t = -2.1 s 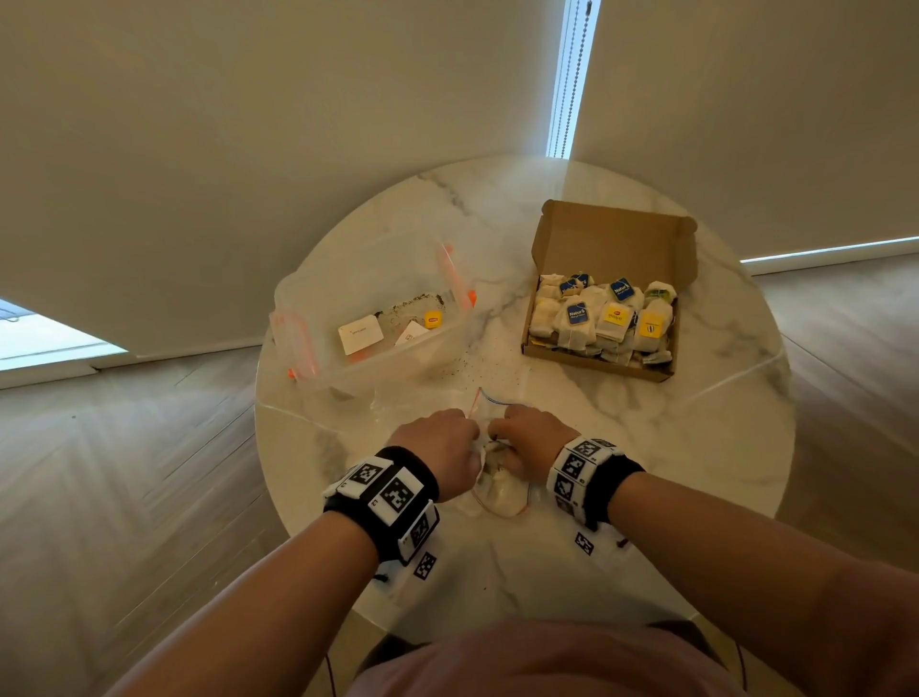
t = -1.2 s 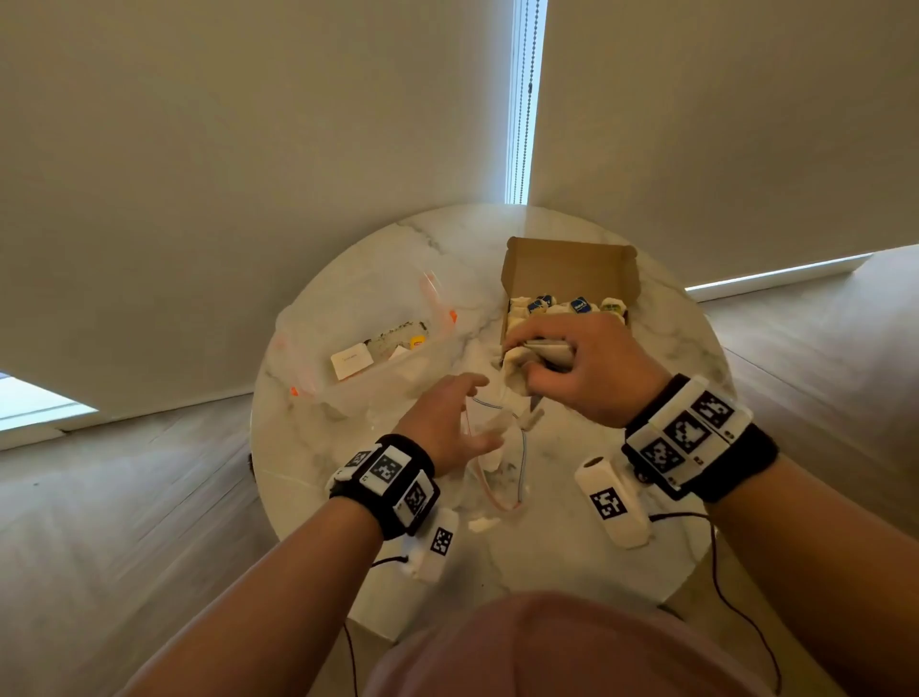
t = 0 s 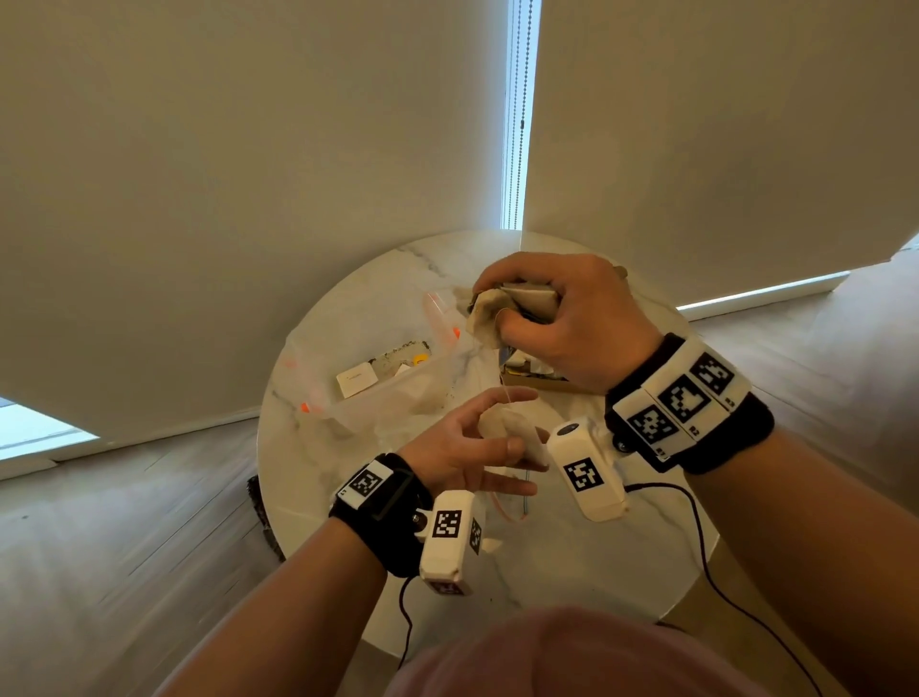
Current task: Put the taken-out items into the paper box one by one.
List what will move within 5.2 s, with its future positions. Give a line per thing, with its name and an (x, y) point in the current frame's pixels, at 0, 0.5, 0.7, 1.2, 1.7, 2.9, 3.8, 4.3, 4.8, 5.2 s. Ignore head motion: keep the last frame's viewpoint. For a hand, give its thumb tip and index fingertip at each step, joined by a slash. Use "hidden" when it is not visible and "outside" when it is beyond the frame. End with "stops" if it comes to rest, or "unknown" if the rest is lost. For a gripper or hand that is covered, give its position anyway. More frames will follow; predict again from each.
bunch of tea bags: (503, 308) (483, 428) (483, 426) (485, 416) (463, 426) (463, 422) (464, 424) (457, 418) (458, 400) (458, 396)
tea bag with yellow tag: hidden hidden hidden hidden (532, 361) (508, 375) (497, 362) (525, 320) (579, 323) (521, 337)
left hand: (532, 445)/(537, 397) (473, 362)/(516, 372) (468, 364)/(518, 392) (482, 374)/(516, 389) (475, 378)/(485, 385) (486, 369)/(492, 379) (496, 395)/(499, 399) (487, 398)/(497, 393) (482, 372)/(492, 374) (478, 370)/(486, 370)
right hand: (495, 303)/(473, 288) (479, 397)/(457, 370) (483, 419)/(472, 402) (495, 422)/(484, 377) (531, 362)/(522, 350) (501, 386)/(493, 365) (502, 355)/(498, 348) (534, 309)/(529, 304) (584, 313)/(578, 310) (521, 338)/(518, 332)

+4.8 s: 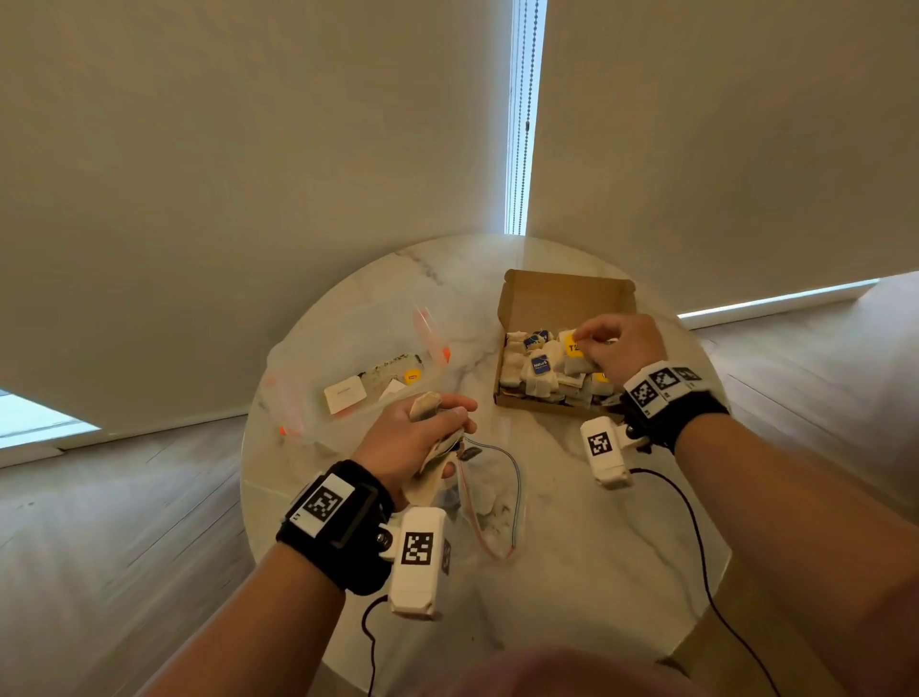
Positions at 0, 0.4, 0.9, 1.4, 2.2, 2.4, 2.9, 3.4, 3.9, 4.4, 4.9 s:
bunch of tea bags: (437, 440) (437, 434) (434, 430) (432, 408) (428, 422) (421, 436) (431, 440) (435, 399) (457, 424) (426, 370) (395, 404)
tea bag with yellow tag: (574, 352) (515, 360) stops
tea bag with blue tag: hidden hidden hidden hidden (512, 401) (524, 393) (559, 370) (522, 395) (524, 381) (502, 378) (581, 336)
left hand: (463, 411)/(475, 411) (460, 405)/(469, 405) (455, 397)/(464, 397) (433, 375)/(445, 375) (425, 411)/(430, 392) (436, 392)/(431, 408) (445, 413)/(448, 409) (476, 393)/(492, 384) (499, 425)/(507, 411) (472, 368)/(481, 360) (433, 398)/(436, 404)
right hand: (581, 340)/(575, 337) (515, 360)/(512, 352) (530, 365)/(520, 363) (453, 433)/(451, 405) (516, 387)/(511, 390) (531, 370)/(529, 377) (574, 345)/(572, 350) (526, 377)/(522, 373) (527, 362)/(524, 360) (508, 356)/(502, 353) (592, 312)/(584, 314)

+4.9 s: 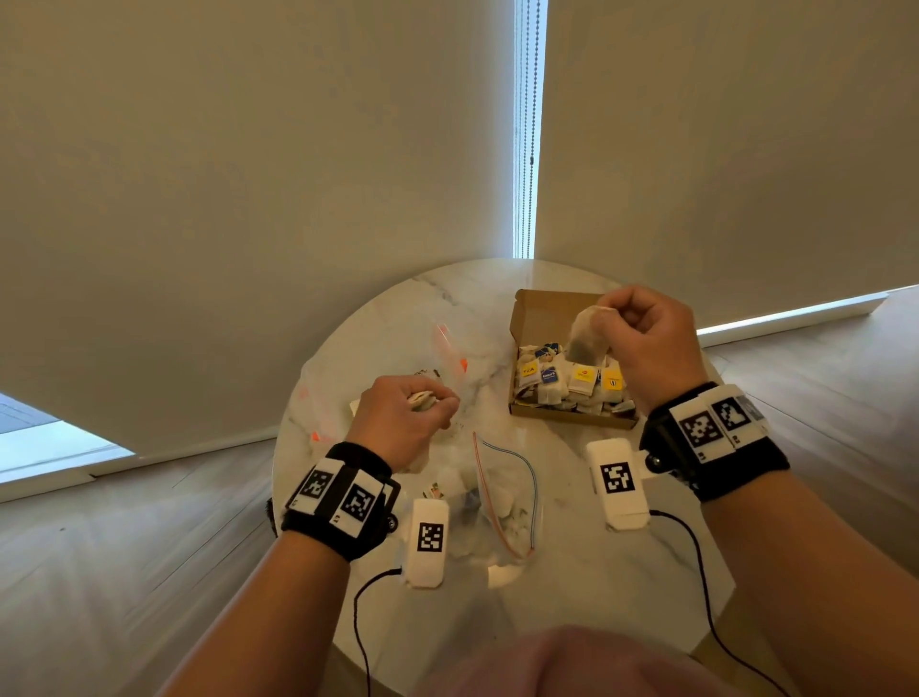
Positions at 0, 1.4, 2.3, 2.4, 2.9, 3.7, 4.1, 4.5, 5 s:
bunch of tea bags: (422, 401) (406, 319) (402, 362) (405, 359) (416, 353) (433, 343) (428, 339) (434, 342) (425, 333)
tea bag with blue tag: (586, 335) hidden (515, 392) (516, 395) (509, 367) (503, 360) (503, 353) (507, 349) (492, 342)
left hand: (456, 396)/(459, 400) (444, 308)/(460, 325) (444, 358)/(448, 350) (446, 353)/(451, 336) (472, 355)/(467, 325) (480, 345)/(482, 332) (473, 337)/(476, 327) (481, 347)/(483, 341) (469, 330)/(472, 329)
right hand: (594, 313)/(588, 316) (455, 419)/(458, 382) (508, 390)/(490, 345) (505, 385)/(492, 340) (497, 356)/(489, 315) (490, 350)/(491, 306) (487, 360)/(479, 356) (491, 359)/(484, 357) (487, 407)/(478, 410)

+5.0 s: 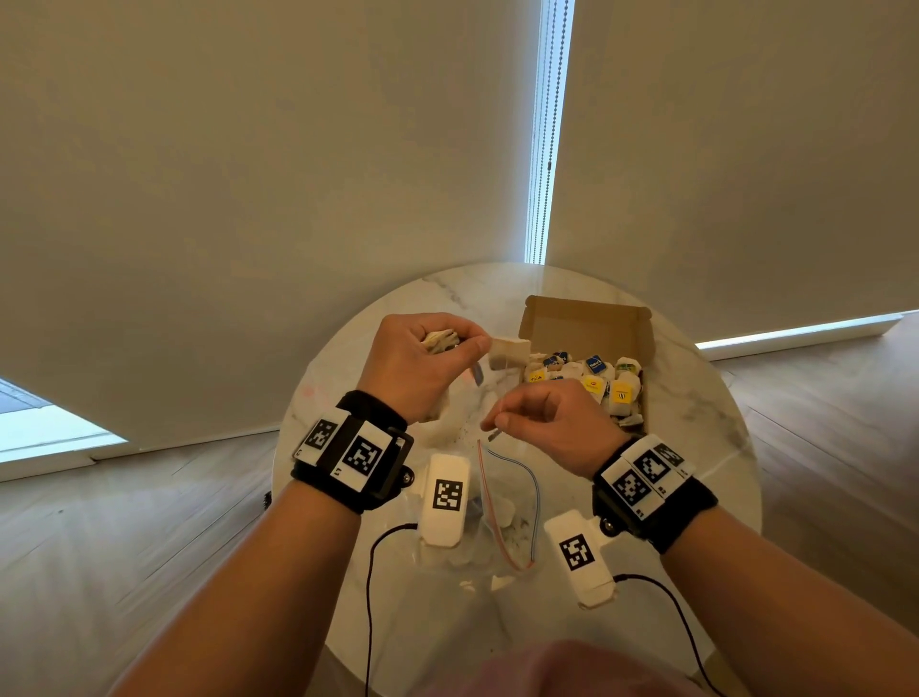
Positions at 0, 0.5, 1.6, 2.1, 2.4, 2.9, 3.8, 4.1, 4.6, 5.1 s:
bunch of tea bags: (441, 341) (446, 343) (454, 367) (457, 377) (454, 369) (454, 361) (453, 358) (454, 356) (456, 374) (450, 371)
tea bag with blue tag: (508, 354) (510, 359) (518, 398) (512, 402) (514, 398) (535, 385) (617, 391) (616, 389) stops
left hand: (485, 339)/(489, 339) (489, 345)/(492, 346) (493, 377)/(496, 381) (493, 384)/(493, 387) (495, 375)/(494, 380) (495, 362)/(491, 366) (494, 361)/(489, 357) (497, 360)/(490, 356) (442, 309)/(489, 350) (446, 331)/(473, 347)
right hand: (499, 417)/(489, 421) (509, 439)/(496, 436) (528, 380)/(516, 380) (520, 361)/(508, 355) (527, 388)/(516, 371) (549, 377)/(546, 370) (610, 390)/(622, 386) (570, 356)/(568, 355) (449, 413)/(468, 396) (537, 371)/(523, 364)

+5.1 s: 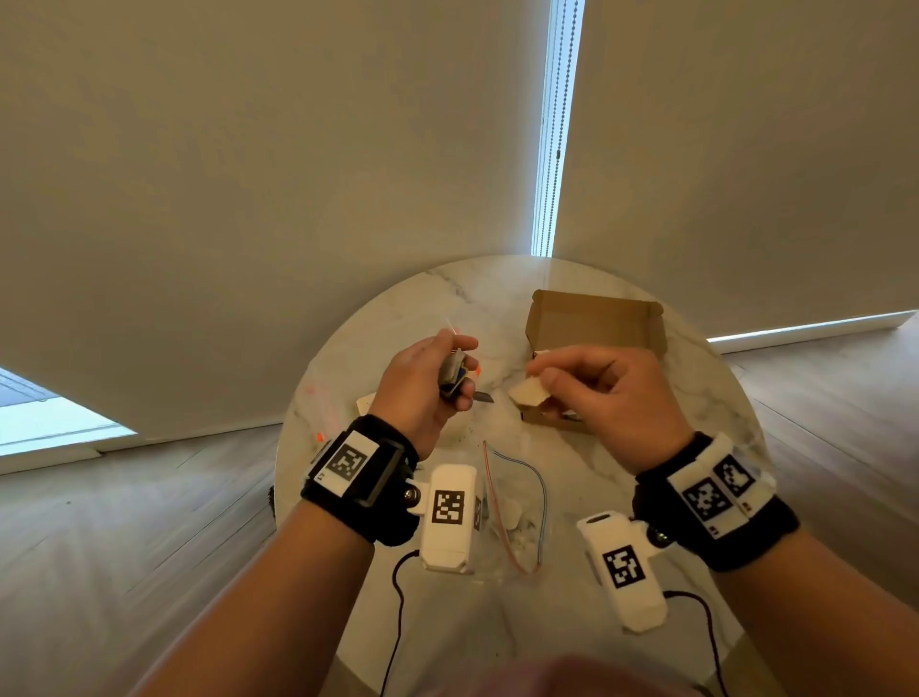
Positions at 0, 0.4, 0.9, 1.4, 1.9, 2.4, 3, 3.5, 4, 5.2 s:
bunch of tea bags: (454, 374) (451, 367) (456, 372) (467, 393) (453, 395) (461, 383) (459, 378) (452, 357) (444, 339) (449, 341)
tea bag with blue tag: (528, 391) (544, 383) (542, 384) (525, 401) (518, 369) (523, 376) (534, 337) (504, 364) (504, 344) (513, 351)
left hand: (449, 332)/(477, 348) (452, 403)/(479, 345) (457, 368)/(482, 350) (489, 384)/(503, 379) (473, 386)/(494, 385) (470, 350)/(493, 349) (504, 383)/(513, 375) (497, 356)/(503, 347) (487, 331)/(486, 322) (496, 336)/(497, 330)
right hand: (545, 375)/(531, 368) (547, 371)/(544, 375) (542, 364)/(531, 365) (497, 378)/(486, 376) (526, 351)/(516, 348) (530, 356)/(520, 353) (536, 324)/(526, 314) (510, 358)/(511, 348) (521, 400)/(511, 403) (521, 437)/(511, 433)

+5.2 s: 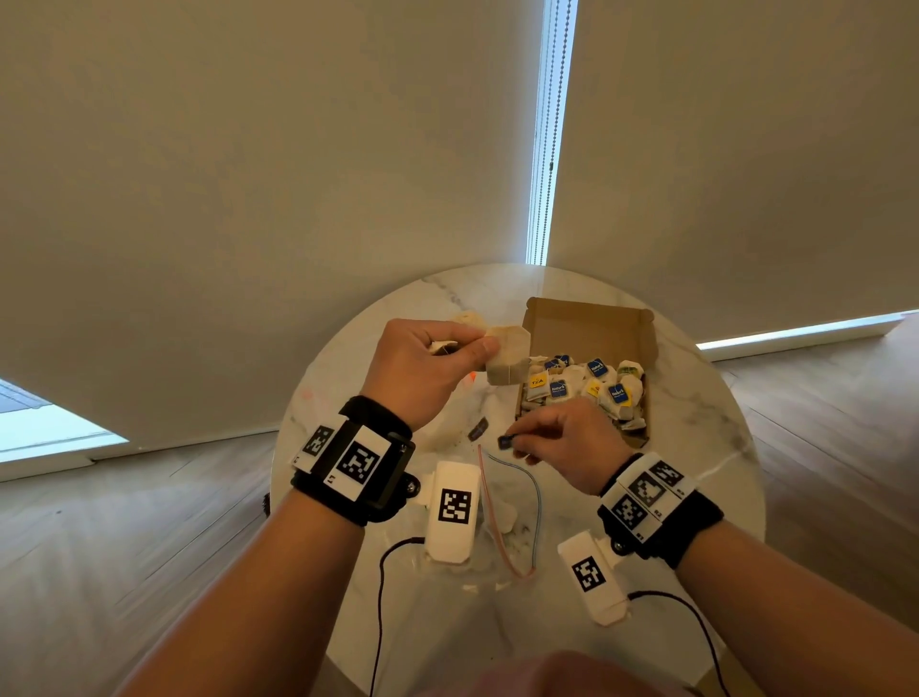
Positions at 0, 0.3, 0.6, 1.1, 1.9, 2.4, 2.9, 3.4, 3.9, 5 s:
bunch of tea bags: (445, 345) (458, 375) (464, 387) (464, 383) (467, 391) (454, 387) (446, 394) (445, 392) (469, 385) (490, 369)
tea bag with blue tag: (507, 355) (517, 394) (519, 405) (521, 397) (504, 402) (616, 348) (579, 389) (581, 398) (584, 388) (584, 388)
left hand: (491, 340)/(492, 335) (500, 378)/(501, 371) (507, 391)/(509, 390) (505, 381)/(504, 381) (490, 400)/(498, 341) (464, 409)/(491, 373) (448, 387)/(467, 369) (447, 388)/(458, 379) (490, 392)/(484, 383) (470, 356)/(474, 355)
right hand: (515, 439)/(506, 436) (528, 374)/(515, 380) (533, 349)/(521, 334) (538, 389)/(529, 351) (515, 392)/(505, 346) (624, 342)/(622, 334) (578, 385)/(578, 376) (569, 399)/(578, 396) (484, 411)/(473, 398) (501, 466)/(484, 465)

